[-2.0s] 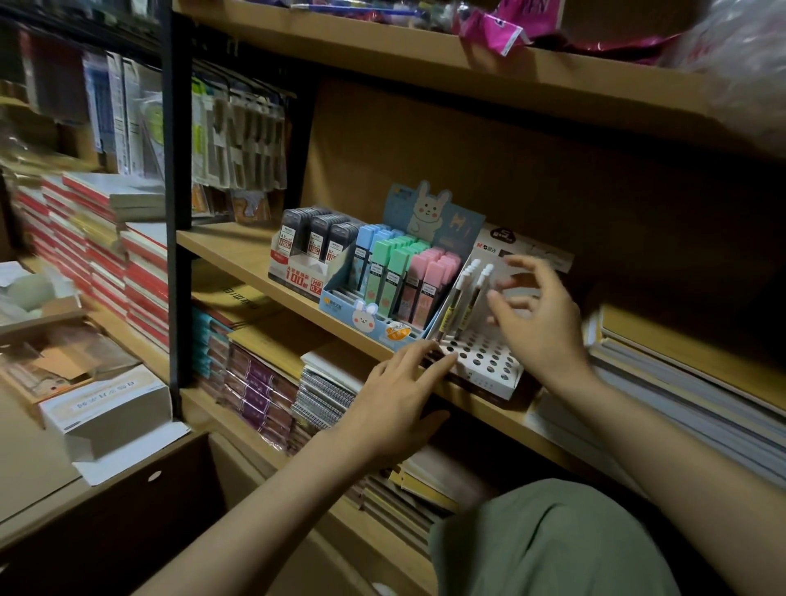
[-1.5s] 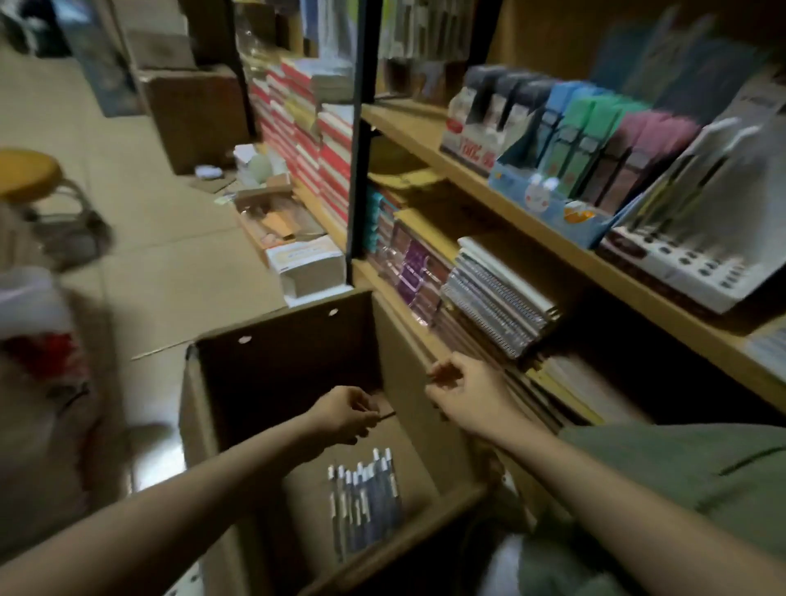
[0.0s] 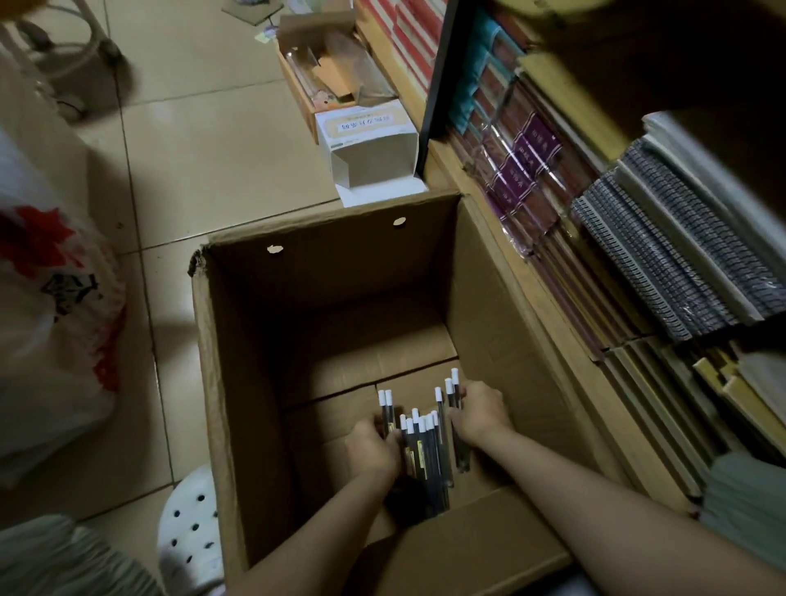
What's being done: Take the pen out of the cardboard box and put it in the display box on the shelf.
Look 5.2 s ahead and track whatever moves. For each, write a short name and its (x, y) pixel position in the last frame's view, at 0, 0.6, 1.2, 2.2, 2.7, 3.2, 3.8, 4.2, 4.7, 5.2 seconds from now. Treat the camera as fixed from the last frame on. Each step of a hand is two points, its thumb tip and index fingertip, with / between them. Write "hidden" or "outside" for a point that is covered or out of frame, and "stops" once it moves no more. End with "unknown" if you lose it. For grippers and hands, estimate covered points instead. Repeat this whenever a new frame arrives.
white-capped pen: (461, 415) (768, 264) hidden hidden hidden hidden hidden hidden hidden hidden
white-capped pen: (454, 425) (710, 291) hidden hidden hidden hidden hidden hidden hidden hidden
white-capped pen: (392, 428) (547, 222) hidden hidden hidden hidden hidden hidden hidden hidden
white-capped pen: (384, 428) (530, 213) hidden hidden hidden hidden hidden hidden hidden hidden
left hand: (395, 426)/(389, 413) (521, 202)/(549, 197) unknown
right hand: (449, 407)/(449, 400) (661, 250)/(680, 219) unknown

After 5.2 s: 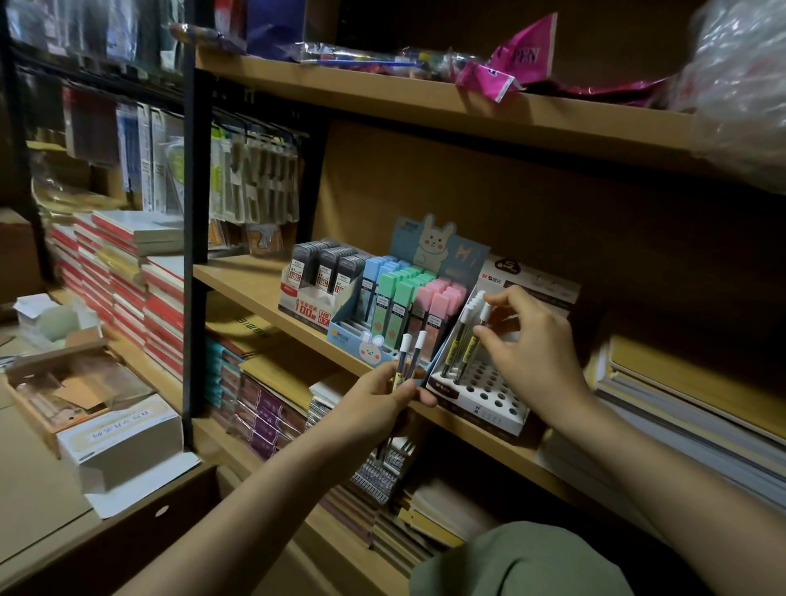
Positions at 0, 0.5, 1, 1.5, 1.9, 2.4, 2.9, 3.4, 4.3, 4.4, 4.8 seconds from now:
white-capped pen: (407, 377) (423, 368) (501, 332) (506, 322) (504, 325) (494, 337) hidden hidden hidden hidden hidden
white-capped pen: (397, 380) (413, 373) (394, 366) (421, 376) (433, 381) (430, 378) (442, 366) (455, 359) (497, 331) (496, 330) (489, 344)
left hand: (415, 379)/(429, 373) (435, 375)/(451, 363) (408, 366)/(426, 369) (425, 383)/(442, 384) (436, 393)/(455, 383) (434, 393)/(451, 384) (452, 385)/(458, 365) (458, 379)/(465, 372) (470, 434)/(471, 380) (469, 436)/(471, 380) (466, 440)/(471, 379)
right hand: (475, 327)/(479, 304) (454, 339)/(460, 310) (510, 303)/(520, 276) (510, 297)/(519, 279) (511, 294)/(520, 283) (501, 303)/(503, 300) (456, 342)/(468, 322) (464, 336)/(454, 311) (510, 298)/(517, 283) (504, 300)/(511, 285) (498, 319)/(502, 307)

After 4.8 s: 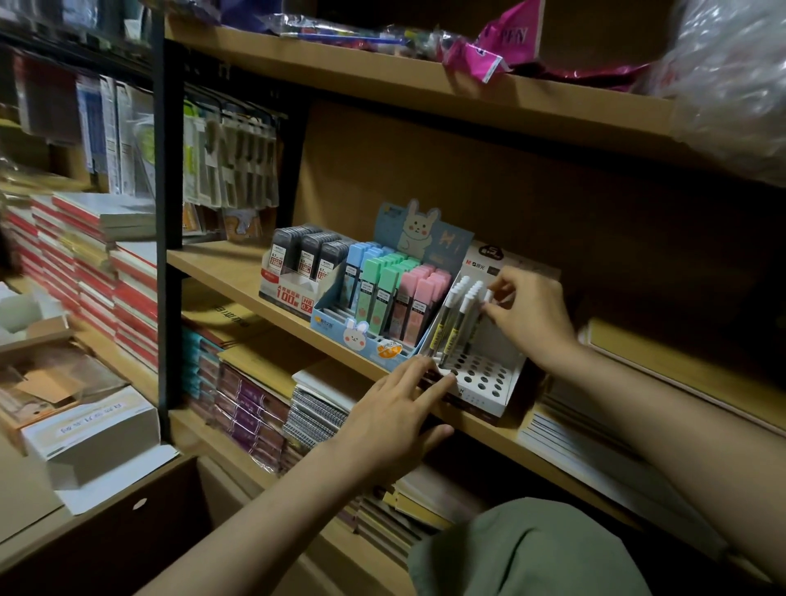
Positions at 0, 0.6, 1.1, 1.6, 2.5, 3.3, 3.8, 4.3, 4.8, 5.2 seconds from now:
bunch of white-capped pens: hidden outside outside outside outside outside (271, 496) (360, 414) (396, 400) (392, 406)
white-capped pen: hidden hidden outside outside outside (212, 586) (303, 443) (446, 383) (494, 344) (503, 313)
left hand: (451, 423)/(456, 364) (313, 508)/(315, 501) outside outside outside (201, 591)/outside (302, 447)/(310, 438) (378, 375)/(387, 391) (419, 366)/(419, 380) (414, 370)/(421, 381)
right hand: (482, 304)/(486, 292) (358, 466)/(351, 454) outside outside outside outside/(200, 579) (284, 448)/(291, 431) (432, 389)/(442, 300) (500, 323)/(517, 280) (512, 295)/(523, 262)

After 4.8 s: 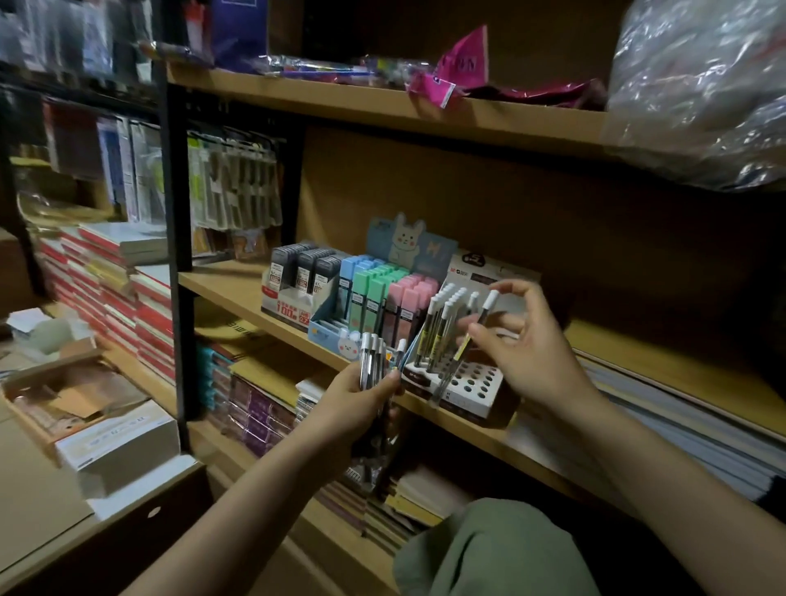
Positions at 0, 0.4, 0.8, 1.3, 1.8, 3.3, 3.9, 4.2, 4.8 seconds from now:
bunch of white-capped pens: (375, 403) (374, 409) (364, 403) (370, 398) (378, 393) (368, 411) (371, 391) (359, 395) (346, 413)
white-capped pen: (464, 348) (478, 318) (464, 323) (459, 328) hidden hidden hidden hidden hidden
white-capped pen: hidden hidden hidden hidden (406, 363) (457, 332) hidden hidden hidden
white-capped pen: hidden hidden hidden hidden hidden hidden (388, 384) (402, 370) (465, 327)
left hand: (400, 371)/(402, 385) (397, 375)/(404, 385) (387, 369)/(393, 378) (397, 369)/(400, 377) (406, 366)/(410, 357) (385, 376)/(392, 371) (397, 360)/(411, 362) (378, 352)/(393, 358) (370, 375)/(378, 382)
right hand: (473, 327)/(488, 286) (489, 300)/(495, 269) (481, 293)/(476, 281) (470, 298)/(469, 286) (409, 334)/(420, 317) (462, 303)/(466, 289) (391, 332)/(390, 318) (410, 322)/(408, 305) (482, 294)/(481, 278)

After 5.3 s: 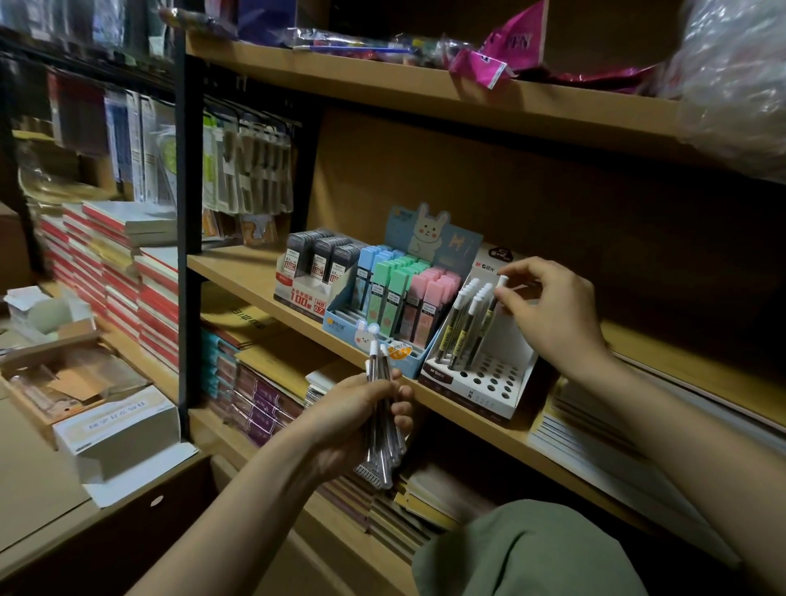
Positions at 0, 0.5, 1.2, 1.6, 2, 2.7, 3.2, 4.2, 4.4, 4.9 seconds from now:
bunch of white-capped pens: (381, 412) (388, 396) (392, 393) (388, 397) (367, 400) (381, 408) (388, 392) (410, 394) (391, 385) (399, 397)
white-capped pen: hidden hidden hidden (427, 359) (485, 315) (478, 336) (474, 337) hidden hidden hidden
white-capped pen: hidden hidden hidden hidden hidden hidden hidden (438, 365) (488, 331) (509, 318)
left hand: (409, 384)/(412, 366) (414, 365)/(424, 348) (420, 367)/(435, 350) (421, 365)/(438, 360) (396, 372)/(398, 392) (407, 381)/(418, 369) (412, 362)/(432, 353) (439, 366)/(456, 364) (416, 355)/(432, 348) (429, 388)/(437, 382)
right hand: (496, 288)/(498, 273) (490, 296)/(493, 281) (459, 292)/(460, 279) (440, 313)/(438, 296) (500, 283)/(493, 261) (493, 307)/(485, 281) (488, 295)/(489, 281) (449, 320)/(448, 301) (497, 289)/(502, 273) (520, 287)/(522, 274)

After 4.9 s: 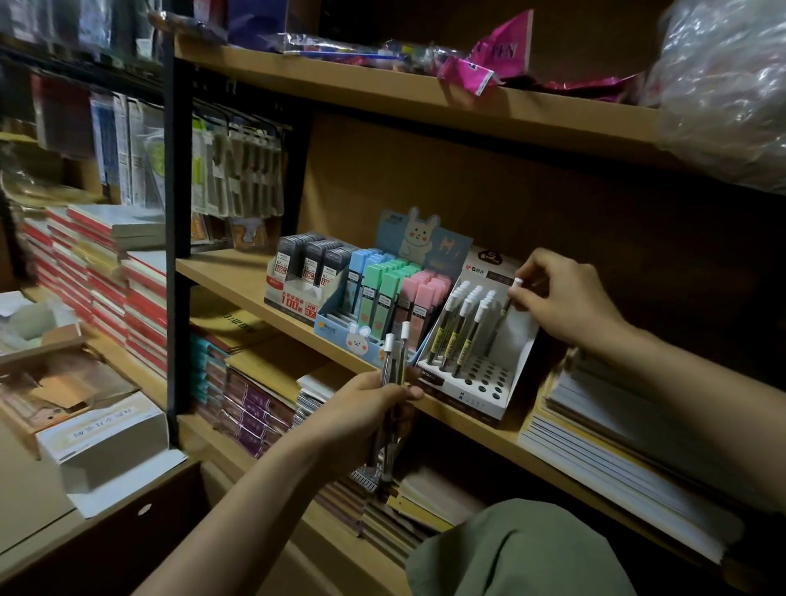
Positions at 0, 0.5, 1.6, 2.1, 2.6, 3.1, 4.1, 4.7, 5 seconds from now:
bunch of white-capped pens: (391, 399) (394, 398) (408, 379) (409, 346) (401, 341) (403, 361) (410, 346) (399, 344) (403, 350)
white-capped pen: hidden hidden (430, 350) (444, 331) (480, 315) (502, 316) (492, 326) hidden hidden
white-capped pen: hidden hidden hidden hidden hidden hidden (418, 338) (479, 316) (506, 318)
left hand: (420, 390)/(428, 384) (415, 376)/(435, 377) (434, 359)/(449, 362) (434, 349)/(451, 344) (425, 330)/(443, 327) (419, 372)/(438, 348) (425, 350)/(443, 331) (416, 344)/(433, 342) (419, 351)/(419, 346)
right hand: (509, 289)/(511, 277) (506, 286)/(511, 278) (493, 282)/(493, 269) (454, 302)/(451, 290) (502, 276)/(496, 250) (515, 287)/(514, 272) (503, 286)/(503, 273) (486, 285)/(490, 257) (511, 296)/(517, 269)

